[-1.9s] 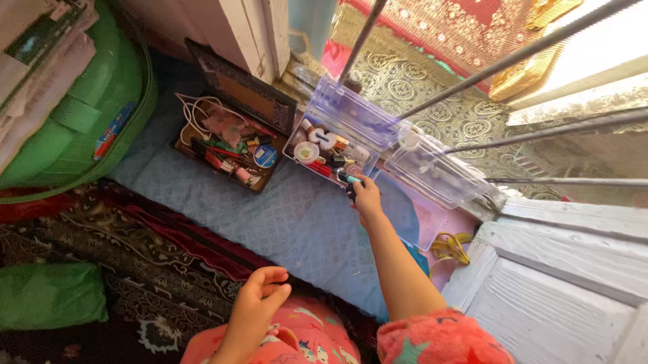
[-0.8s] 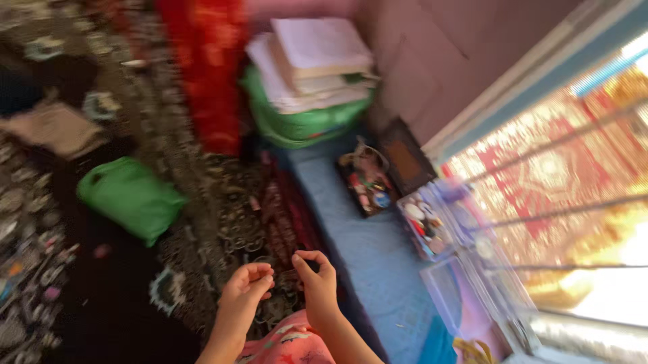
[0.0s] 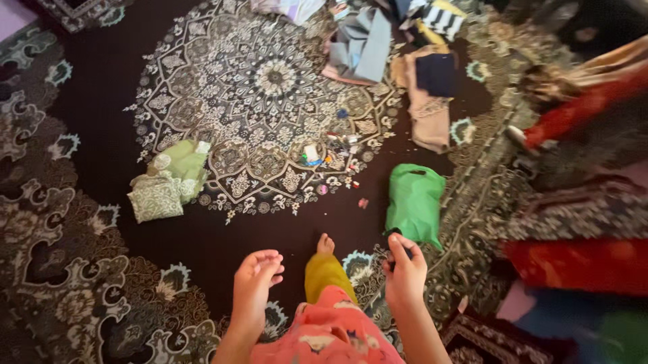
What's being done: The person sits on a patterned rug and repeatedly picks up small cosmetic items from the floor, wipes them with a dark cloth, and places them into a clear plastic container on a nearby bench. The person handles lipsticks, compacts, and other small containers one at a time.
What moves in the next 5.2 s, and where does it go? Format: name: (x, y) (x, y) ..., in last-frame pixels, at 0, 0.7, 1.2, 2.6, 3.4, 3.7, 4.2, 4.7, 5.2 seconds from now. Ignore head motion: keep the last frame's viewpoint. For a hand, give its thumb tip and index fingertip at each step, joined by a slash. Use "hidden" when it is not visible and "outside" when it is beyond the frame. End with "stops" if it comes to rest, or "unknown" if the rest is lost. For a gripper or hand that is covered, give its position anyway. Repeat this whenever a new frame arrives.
dark cloth: (393, 248) (386, 100) (331, 56) (306, 138) (331, 96) (322, 101) (305, 154) (320, 122) (327, 112)
slim black hair clip: hidden hidden hidden hidden (331, 97) (323, 95) (314, 103) (327, 107) (334, 104)
left hand: (275, 258)/(276, 253) (254, 89)/(256, 90) outside (321, 87)/(320, 92) (326, 95)/(325, 99) (320, 90)/(319, 95) (312, 99)/(311, 103) (325, 103)/(325, 107) (332, 100)/(335, 104)
right hand: (394, 237)/(395, 236) (383, 84)/(385, 87) (341, 44)/(345, 48) (314, 142)/(311, 140) (333, 96)/(335, 98) (327, 105)/(326, 104) (309, 158)/(304, 157) (327, 126)/(327, 129) (333, 116)/(335, 121)

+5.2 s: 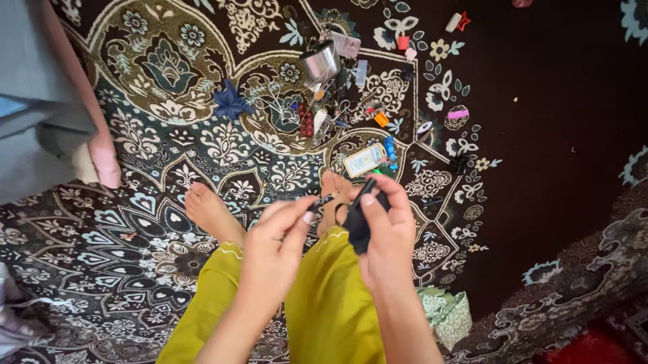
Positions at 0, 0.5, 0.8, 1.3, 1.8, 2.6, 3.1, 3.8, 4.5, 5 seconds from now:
dark cloth: (360, 222) (349, 232) (333, 237) (323, 251) (367, 147) (345, 190) (389, 167) (352, 187) (334, 183) (323, 180)
slim black hair clip: (319, 203) (311, 207) (306, 214) (297, 197) (290, 184) (306, 185) (286, 175) (323, 161) (277, 161) (276, 171)
slim black hair clip: (364, 190) (343, 205) (330, 214) hidden hidden hidden hidden hidden hidden hidden
brown hair clip: hidden hidden hidden hidden hidden hidden (313, 162) (339, 153) (288, 154) (289, 168)
small red clip: (370, 110) (370, 110) (370, 110) (370, 110) (370, 110) (370, 110) (370, 110) (370, 110) (368, 111) (324, 149)
left hand: (308, 218)/(313, 200) (284, 226)/(298, 200) (279, 231)/(292, 209) (278, 238)/(291, 215) (302, 199)/(301, 196) (333, 178)/(332, 168) (315, 170)/(315, 168) (342, 163)/(349, 158) (296, 160)/(305, 160) (297, 176)/(305, 167)
right hand: (367, 197)/(372, 178) (344, 213)/(342, 197) (323, 221)/(319, 208) (320, 223)/(320, 224) (374, 131)/(373, 128) (345, 169)/(346, 169) (413, 149)/(415, 147) (353, 162)/(355, 151) (372, 116)/(372, 108) (327, 157)/(327, 151)

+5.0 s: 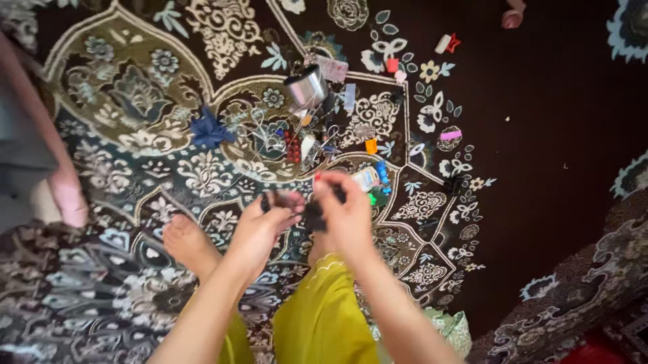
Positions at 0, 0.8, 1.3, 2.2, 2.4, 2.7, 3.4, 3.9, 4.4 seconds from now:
dark cloth: (317, 212) (297, 288) hidden hidden hidden hidden hidden hidden hidden
slim black hair clip: (265, 203) (242, 257) hidden hidden hidden hidden hidden hidden hidden
brown hair clip: (279, 199) (267, 254) hidden hidden hidden hidden hidden hidden hidden
left hand: (289, 209)/(297, 198) (270, 269)/(285, 265) unknown
right hand: (321, 187)/(321, 180) (280, 269)/(278, 254) unknown

